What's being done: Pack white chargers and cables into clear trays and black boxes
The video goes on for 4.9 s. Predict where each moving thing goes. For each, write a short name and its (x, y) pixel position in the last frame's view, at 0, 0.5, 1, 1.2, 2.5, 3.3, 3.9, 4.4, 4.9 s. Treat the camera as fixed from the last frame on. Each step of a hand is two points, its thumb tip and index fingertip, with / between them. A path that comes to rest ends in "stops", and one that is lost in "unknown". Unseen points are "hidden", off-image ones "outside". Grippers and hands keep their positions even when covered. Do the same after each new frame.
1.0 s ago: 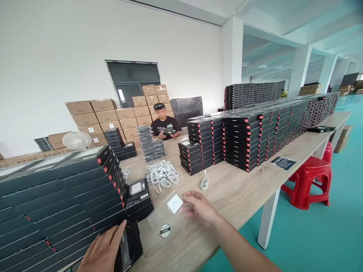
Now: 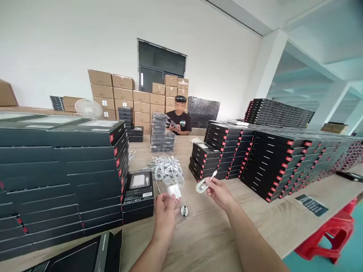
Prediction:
clear tray with white charger: (178, 200) (177, 195) (180, 197) (181, 196) (182, 197) (184, 206) (191, 213) stops
coiled white cable: (203, 185) (185, 205) (187, 208) (188, 205) (189, 207) (191, 217) (206, 203) (194, 200) (187, 198)
left hand: (177, 193)/(170, 195) (185, 199)/(177, 190) (187, 201)/(179, 189) (187, 203)/(179, 188) (188, 201)/(181, 184) (191, 208)/(170, 189) (187, 204)/(183, 196) (197, 205)/(196, 209) (188, 200)/(188, 205)
right hand: (204, 180)/(205, 184) (190, 198)/(189, 195) (191, 199)/(187, 195) (189, 197)/(188, 198) (201, 190)/(203, 191) (196, 196)/(197, 195) (213, 183)/(214, 189) (210, 186)/(210, 187) (193, 196)/(194, 195)

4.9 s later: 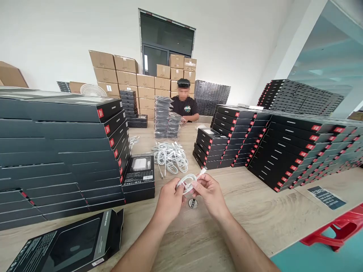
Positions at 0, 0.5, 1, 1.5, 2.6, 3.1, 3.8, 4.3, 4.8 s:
coiled white cable: (187, 183) (198, 184) (196, 180) (200, 179) (191, 183) (190, 184) (190, 183) (188, 183) (193, 182)
left hand: (188, 185)/(188, 190) (200, 197)/(199, 194) (195, 186)/(196, 186) (197, 186)/(190, 188) (184, 184)/(182, 186) (181, 183)/(181, 182) (183, 185)/(180, 188) (179, 183)/(177, 188) (185, 187)/(183, 188)
right hand: (193, 182)/(195, 181) (202, 173)/(204, 172) (199, 177)/(202, 167) (203, 176)/(207, 169) (190, 186)/(194, 183) (188, 187)/(193, 183) (189, 188)/(190, 180) (187, 183)/(188, 175) (198, 175)/(195, 177)

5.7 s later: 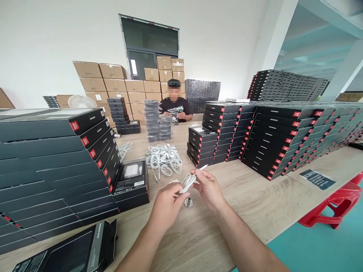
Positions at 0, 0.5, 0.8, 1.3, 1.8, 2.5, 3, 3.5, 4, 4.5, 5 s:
clear tray with white charger: (187, 199) (187, 199) (187, 199) (187, 199) (176, 196) (174, 187) (170, 184) (166, 186) (172, 189) (169, 187) (170, 186)
coiled white cable: (188, 183) (189, 190) (181, 188) (178, 188) (187, 197) (189, 191) (184, 191) (178, 193) (184, 202) (178, 199) (179, 197)
left hand: (187, 192)/(185, 197) (186, 191)/(182, 180) (187, 192)/(186, 189) (182, 190)/(181, 190) (170, 199)/(168, 199) (180, 191)/(178, 193) (176, 190)/(174, 193) (173, 190)/(171, 193) (180, 194)/(176, 192) (176, 193)/(173, 188) (176, 202)/(176, 183)
right hand: (197, 170)/(193, 172) (189, 179)/(188, 178) (185, 180)/(181, 177) (180, 185)/(177, 180) (190, 186)/(190, 183) (195, 185)/(194, 180) (190, 183)/(192, 179) (182, 185)/(184, 182) (183, 194)/(182, 178) (182, 195)/(178, 189) (184, 193)/(182, 183)

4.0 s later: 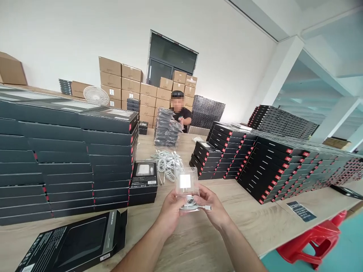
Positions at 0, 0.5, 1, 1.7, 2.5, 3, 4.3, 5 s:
clear tray with white charger: (187, 190) (181, 189) (183, 188) (182, 188) (181, 193) (181, 196) stops
coiled white cable: (191, 205) (185, 202) (186, 201) (186, 197) (184, 205) (183, 208) stops
left hand: (190, 197)/(185, 195) (185, 196)/(181, 191) (184, 204)/(184, 188) (186, 203)/(186, 188) (185, 196)/(180, 178) (185, 198)/(183, 178) (183, 202)/(183, 182) (182, 201)/(183, 182)
right hand: (193, 197)/(190, 184) (188, 199)/(184, 193) (190, 198)/(189, 188) (199, 191)/(197, 195) (194, 189)/(189, 181) (192, 190)/(185, 182) (192, 205)/(185, 184) (191, 199)/(187, 183)

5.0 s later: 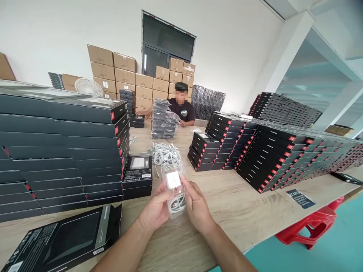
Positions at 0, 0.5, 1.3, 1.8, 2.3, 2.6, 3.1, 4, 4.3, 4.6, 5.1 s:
black retail box: (65, 238) (65, 238) (65, 238) (64, 253) (138, 225) (145, 212) (167, 212) (179, 210) (178, 217) (179, 222) (181, 223)
clear tray with white charger: (175, 191) (181, 194) (193, 218) (192, 211) (198, 197) (202, 204) (203, 202) (181, 210) (180, 215) (181, 223) (182, 225)
coiled white cable: (178, 202) (182, 206) (189, 233) (184, 222) (182, 198) (186, 204) (183, 207) (191, 210) (190, 216) (190, 224) (192, 226)
left hand: (176, 194)/(178, 175) (178, 195)/(183, 180) (178, 216)/(178, 196) (99, 268)/(121, 216) (161, 244)/(167, 191) (165, 229)/(174, 185) (177, 233)/(180, 183) (168, 195)/(167, 182) (162, 199)/(164, 200) (165, 197)/(173, 196) (165, 202)/(173, 202)
right hand: (187, 192)/(182, 176) (190, 205)/(185, 188) (204, 192)/(199, 188) (210, 193)/(204, 189) (225, 200)/(219, 187) (229, 206)/(225, 193) (220, 207)/(212, 187) (199, 186)/(195, 185) (192, 201)/(194, 200) (191, 200)/(188, 198) (194, 206)/(188, 204)

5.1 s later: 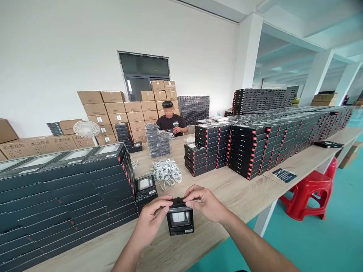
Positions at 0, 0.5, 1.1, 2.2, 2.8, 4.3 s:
black retail box: (180, 217) (179, 220) (178, 220) (143, 182) stops
clear tray with white charger: (180, 217) (178, 221) (178, 220) (142, 181) (144, 178) (144, 178)
black retail box: (195, 147) (195, 147) (195, 147) (195, 147) (193, 151) (170, 227)
left hand: (168, 206)/(174, 205) (171, 211)/(176, 204) (170, 213)/(177, 206) (160, 234)/(165, 236) (190, 202)/(189, 205) (179, 240)/(190, 209)
right hand: (185, 203)/(183, 203) (186, 207)/(183, 206) (188, 212)/(183, 206) (151, 182)/(152, 177) (195, 156)/(193, 148) (190, 228)/(185, 215)

